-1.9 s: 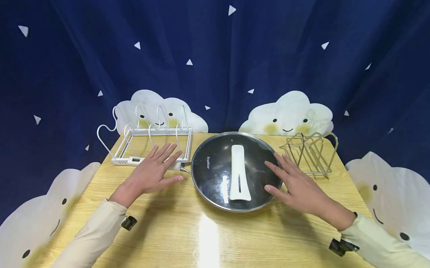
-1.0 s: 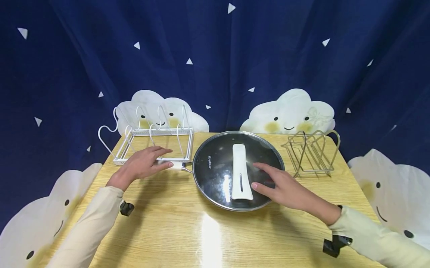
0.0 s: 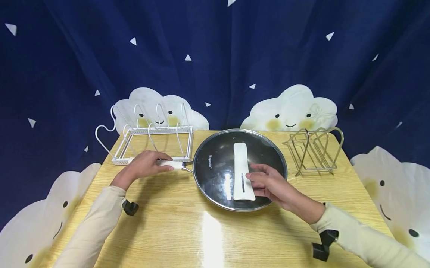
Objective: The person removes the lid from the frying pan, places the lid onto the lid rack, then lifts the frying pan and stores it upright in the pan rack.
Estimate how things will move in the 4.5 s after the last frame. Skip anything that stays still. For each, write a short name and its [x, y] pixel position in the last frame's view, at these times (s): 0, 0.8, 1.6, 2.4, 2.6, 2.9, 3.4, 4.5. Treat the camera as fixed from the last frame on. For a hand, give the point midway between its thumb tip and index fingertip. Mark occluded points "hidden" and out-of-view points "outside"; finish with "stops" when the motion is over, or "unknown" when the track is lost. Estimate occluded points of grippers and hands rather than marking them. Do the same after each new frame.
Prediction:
glass lid with white handle: [241, 170] [240, 170] [240, 169] [240, 170] [240, 169] [240, 169] [241, 169] [255, 159]
left hand: [175, 165] [175, 165] [175, 165] [175, 165] [174, 165] [175, 165] [175, 165] [187, 156]
right hand: [250, 171] [239, 178] [235, 178] [236, 177] [236, 177] [236, 177] [237, 176] [251, 172]

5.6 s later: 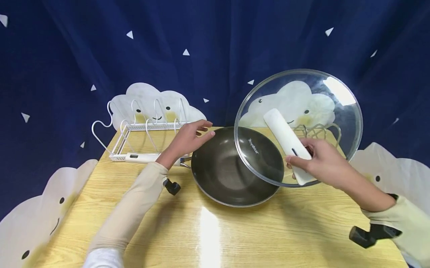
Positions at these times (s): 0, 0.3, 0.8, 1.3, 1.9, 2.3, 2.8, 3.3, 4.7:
glass lid with white handle: [298, 128] [314, 120] [340, 114] [365, 107] [390, 102] [404, 101] [401, 109] [389, 113] [353, 119]
left hand: [215, 129] [228, 124] [246, 122] [262, 119] [275, 123] [290, 123] [305, 124] stops
right hand: [288, 155] [301, 151] [321, 146] [346, 138] [370, 135] [383, 135] [376, 138] [363, 142] [337, 143]

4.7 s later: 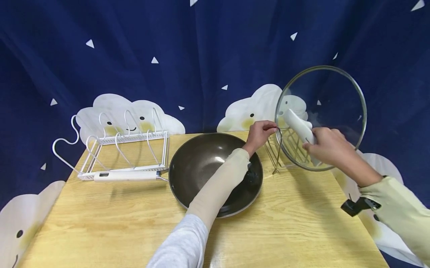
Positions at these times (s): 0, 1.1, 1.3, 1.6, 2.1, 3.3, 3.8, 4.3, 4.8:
glass lid with white handle: [320, 118] [311, 119] [308, 119] [306, 120] [300, 121] [293, 123] stops
left hand: [279, 128] [278, 128] [278, 128] [278, 128] [277, 127] [273, 129] [264, 128] [245, 129] [221, 135]
right hand: [308, 143] [300, 144] [298, 144] [297, 145] [292, 148] [283, 145] [284, 142] [283, 143] [275, 148]

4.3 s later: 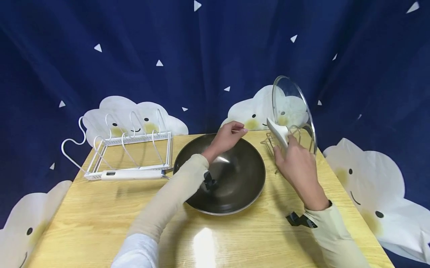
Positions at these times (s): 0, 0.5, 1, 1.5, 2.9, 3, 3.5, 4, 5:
dark frying pan with white handle: [219, 174] [219, 174] [219, 174] [219, 174] [219, 174] [219, 173] [219, 173] [219, 171] [218, 165]
left hand: [247, 129] [224, 135] [194, 141] [160, 150] [143, 171] [143, 171] [143, 173] [144, 175] [143, 180]
right hand: [285, 141] [277, 146] [261, 151] [260, 157] [265, 166] [264, 167] [264, 165] [262, 160] [258, 149]

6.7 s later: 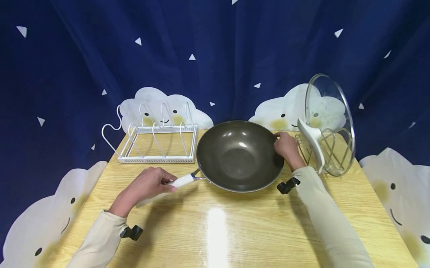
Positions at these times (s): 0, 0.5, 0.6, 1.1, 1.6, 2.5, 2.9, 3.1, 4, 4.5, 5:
left hand: [179, 185] [182, 189] [182, 189] [187, 193] [193, 198] [202, 202] [209, 204] [213, 205] [232, 213] [234, 213] [238, 231]
right hand: [278, 137] [276, 134] [275, 134] [273, 132] [269, 129] [265, 125] [263, 122] [261, 121] [260, 116] [254, 121] [253, 155]

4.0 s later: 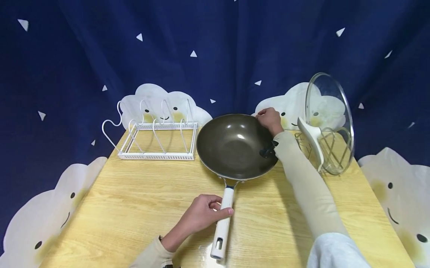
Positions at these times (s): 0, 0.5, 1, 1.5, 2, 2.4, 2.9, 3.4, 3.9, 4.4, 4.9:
left hand: [231, 210] [233, 209] [237, 227] [241, 226] [245, 226] [246, 227] [245, 231] [246, 230] [244, 227] [245, 232] [242, 235]
right hand: [260, 115] [254, 119] [253, 153] [247, 192] [233, 182] [229, 182] [229, 184] stops

